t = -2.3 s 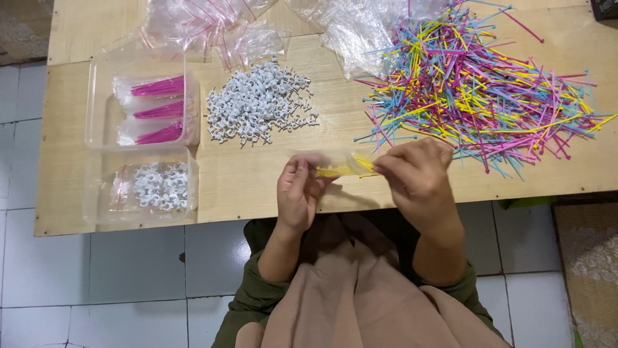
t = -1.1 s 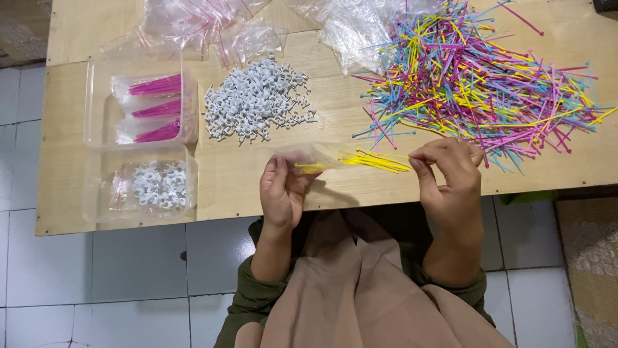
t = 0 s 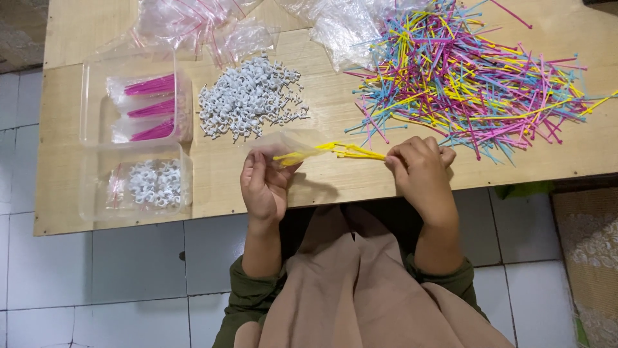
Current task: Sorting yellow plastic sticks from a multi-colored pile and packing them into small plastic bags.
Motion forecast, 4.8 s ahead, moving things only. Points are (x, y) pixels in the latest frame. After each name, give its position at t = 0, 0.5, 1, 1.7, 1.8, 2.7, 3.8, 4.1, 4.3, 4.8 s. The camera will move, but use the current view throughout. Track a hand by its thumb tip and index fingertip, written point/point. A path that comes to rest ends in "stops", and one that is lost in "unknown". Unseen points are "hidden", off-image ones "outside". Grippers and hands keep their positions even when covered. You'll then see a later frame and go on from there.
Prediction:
small clear plastic bag of yellow sticks: (292, 153) (301, 152) (315, 155) (327, 159) (327, 159) (298, 152) (309, 152) (312, 153) (314, 153) (317, 153)
bunch of loose yellow plastic sticks: (359, 152) (359, 152) (359, 152) (359, 152) (359, 152) (359, 152) (366, 143) (382, 119) (381, 125) (381, 125)
left hand: (258, 154)/(266, 152) (265, 154)/(272, 154) (276, 155)/(285, 156) (290, 158)/(299, 158) (292, 157)/(303, 157) (262, 154)/(273, 153) (270, 155)/(280, 154) (274, 155)/(283, 154) (276, 155)/(284, 154) (280, 155)/(288, 154)
right hand: (385, 159)/(389, 160) (409, 146)/(410, 147) (419, 141)/(419, 146) (370, 157)/(365, 158) (367, 156)/(360, 150) (401, 137)/(405, 138) (383, 147)/(388, 150) (402, 130)/(408, 130) (408, 128)/(413, 128) (410, 136)/(415, 137)

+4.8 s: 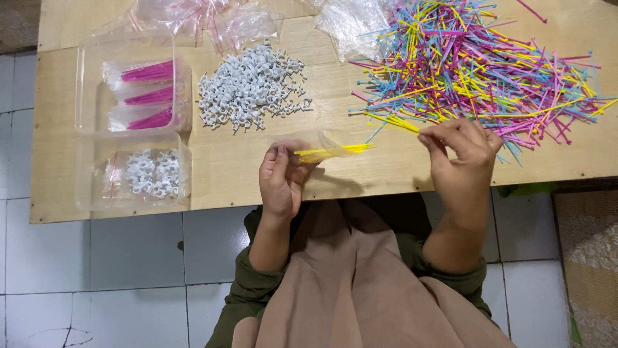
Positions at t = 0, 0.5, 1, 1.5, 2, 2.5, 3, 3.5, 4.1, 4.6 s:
small clear plastic bag of yellow sticks: (320, 148) (333, 159) (333, 148) (331, 157) (337, 154) (336, 159) (338, 158) (337, 149) (372, 168) (354, 161)
left hand: (281, 149)/(289, 149) (310, 158)/(318, 150) (298, 153)/(306, 150) (314, 160)/(320, 152) (326, 169)/(320, 157) (304, 157)/(324, 147) (296, 158)/(318, 147) (287, 164)/(308, 150) (342, 200)/(332, 139) (330, 136)/(347, 114)
right hand: (417, 134)/(422, 135) (375, 156)/(363, 160) (379, 151)/(389, 124) (370, 147)/(360, 148) (371, 150)/(383, 131) (335, 132)/(341, 123) (349, 136)/(362, 124) (412, 162)/(425, 87) (354, 174)/(337, 166) (343, 174)/(342, 152)

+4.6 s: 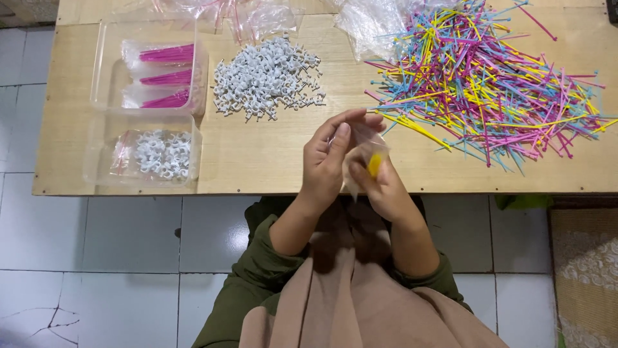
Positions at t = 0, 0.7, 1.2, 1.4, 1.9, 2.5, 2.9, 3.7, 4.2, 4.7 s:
small clear plastic bag of yellow sticks: (369, 158) (351, 155) (357, 143) (356, 145) (353, 149) (331, 153) (281, 148) (141, 66) (124, 72) (157, 86)
left hand: (350, 129)/(368, 109) (346, 132)/(365, 114) (358, 141)/(346, 139) (357, 141)/(351, 123) (353, 139)/(358, 127) (329, 139)/(336, 123) (265, 130)/(276, 121) (101, 66)/(82, 24) (70, 57)/(78, 56) (132, 83)/(148, 83)
right hand: (354, 171)/(356, 149) (349, 167)/(358, 172) (342, 177)/(346, 171) (343, 172)/(361, 177) (343, 166)/(358, 179) (319, 172)/(334, 185) (276, 171)/(286, 181) (164, 67)/(160, 55) (143, 65)/(144, 58) (170, 70)/(166, 83)

